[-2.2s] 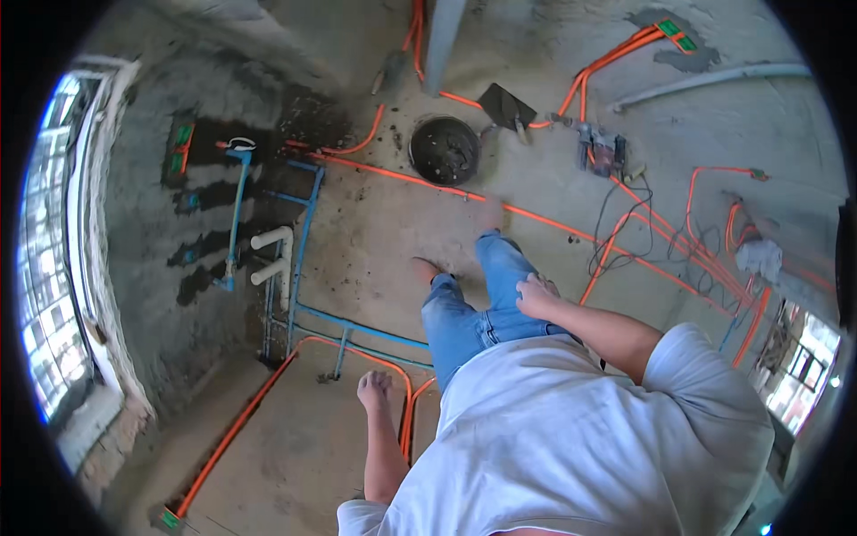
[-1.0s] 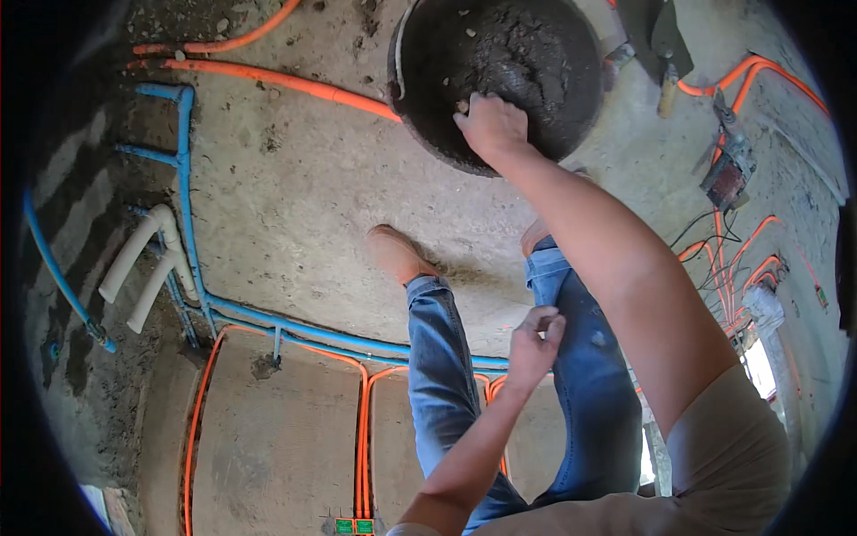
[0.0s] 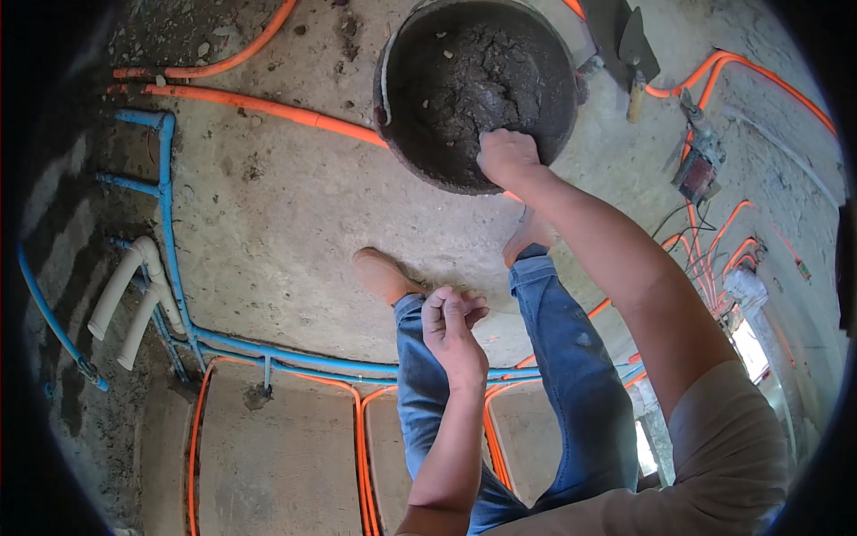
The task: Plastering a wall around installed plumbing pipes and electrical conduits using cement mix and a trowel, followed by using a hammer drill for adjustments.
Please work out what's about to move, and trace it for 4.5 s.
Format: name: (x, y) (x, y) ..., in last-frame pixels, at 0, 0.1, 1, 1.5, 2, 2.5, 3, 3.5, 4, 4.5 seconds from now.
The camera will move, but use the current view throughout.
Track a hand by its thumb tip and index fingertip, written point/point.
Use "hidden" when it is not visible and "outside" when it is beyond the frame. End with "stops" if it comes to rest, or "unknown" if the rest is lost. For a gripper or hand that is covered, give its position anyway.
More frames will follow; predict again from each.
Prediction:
pointed steel trowel with wooden handle: (636, 59) (636, 59) (636, 59) (655, 57) (618, 188) (409, 402) (206, 396) (147, 319) (148, 333) (152, 322)
left hand: (451, 297)/(451, 290) (451, 295)/(453, 290) (419, 293)/(424, 292) (470, 288)/(466, 278) (481, 356)/(475, 345) (407, 475)/(402, 472) (267, 518)/(259, 524) (269, 488)/(257, 492) (266, 479)/(259, 484) (262, 474)/(255, 479)
right hand: (491, 151)/(490, 151) (492, 151)/(490, 152) (436, 297)/(438, 294) (649, 90)/(658, 91) (624, 221)/(633, 216) (482, 418)/(489, 391) (233, 433)/(219, 405) (148, 331)/(143, 324) (151, 334)/(147, 327) (152, 329)/(151, 322)

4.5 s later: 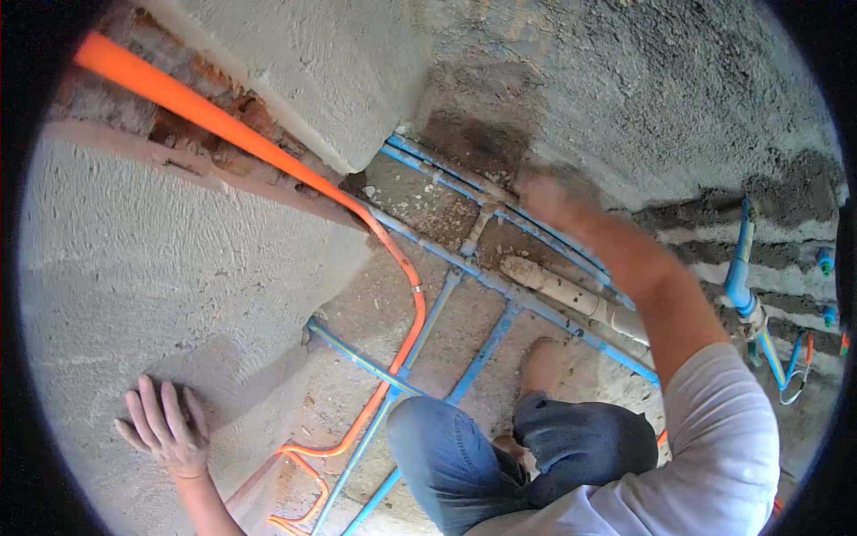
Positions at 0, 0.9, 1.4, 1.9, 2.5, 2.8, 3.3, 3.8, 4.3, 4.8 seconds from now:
pointed steel trowel with wooden handle: (509, 166) (565, 188) (564, 233) (557, 198) (518, 189) (408, 279) (559, 188) (516, 165) (470, 320) (595, 258)
right hand: (528, 191)/(530, 186) (589, 233)/(593, 218) (582, 268)/(588, 261) (593, 235)/(600, 231) (559, 223)/(563, 218) (468, 299)/(457, 278) (580, 220)/(584, 210) (545, 193)/(552, 189) (513, 332)/(514, 328) (595, 286)/(601, 276)

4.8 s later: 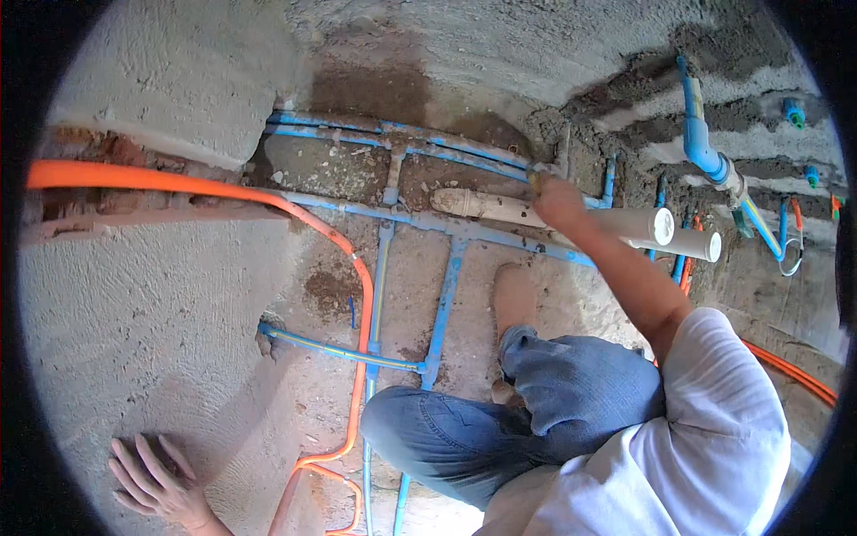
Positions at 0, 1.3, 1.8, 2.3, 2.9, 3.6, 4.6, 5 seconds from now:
pointed steel trowel with wooden handle: (532, 166) (574, 123) (564, 124) (562, 150) (500, 123) (409, 87) (368, 163) (388, 167)
small orange plastic ring: hidden (374, 122) (374, 122) (374, 122) (374, 122) (367, 78) (318, 347) (318, 347)
right hand: (541, 195)/(544, 184) (589, 122)/(592, 112) (586, 123)/(589, 123) (589, 183)/(593, 178) (530, 148)/(533, 130) (442, 115)/(443, 102) (410, 156)/(387, 158) (422, 181)/(411, 164)

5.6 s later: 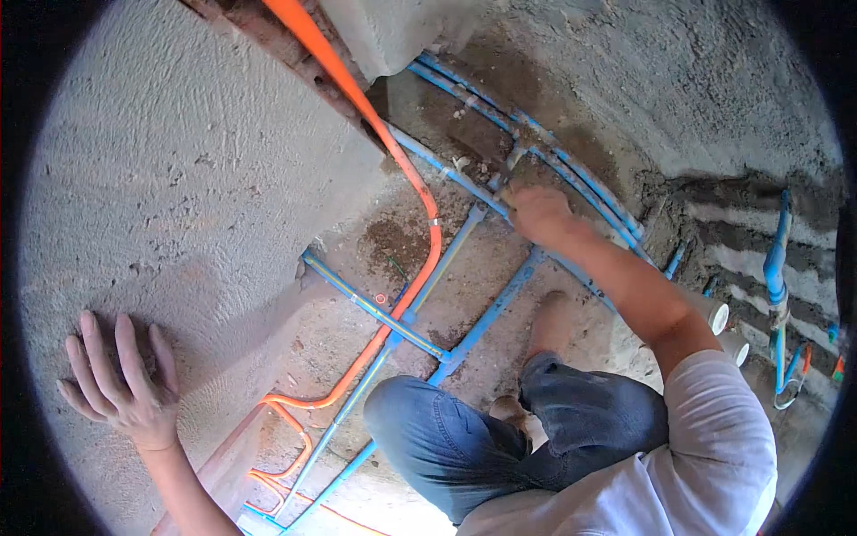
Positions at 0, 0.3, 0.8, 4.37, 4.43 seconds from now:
pointed steel trowel with wooden handle: (483, 150) (488, 136) (486, 148) (446, 255) (456, 217)
right hand: (522, 212)/(523, 197) (527, 177)/(531, 166) (530, 184)/(536, 182) (430, 287)/(439, 290) (454, 272)/(464, 274)

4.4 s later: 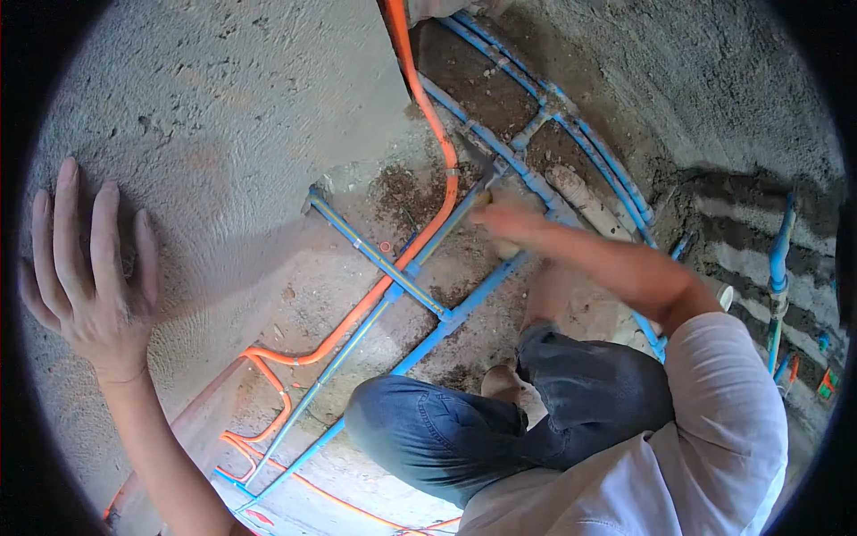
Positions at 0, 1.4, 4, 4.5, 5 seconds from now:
pointed steel trowel with wooden handle: (475, 169) (600, 204) (528, 199) (565, 192) (573, 239)
left hand: (122, 215)/(106, 182) (109, 229)/(97, 191) unknown
right hand: (468, 224)/(476, 228) (613, 238)/(609, 224) (542, 243)/(556, 238) (562, 238)/(566, 242) (572, 276)/(567, 280)

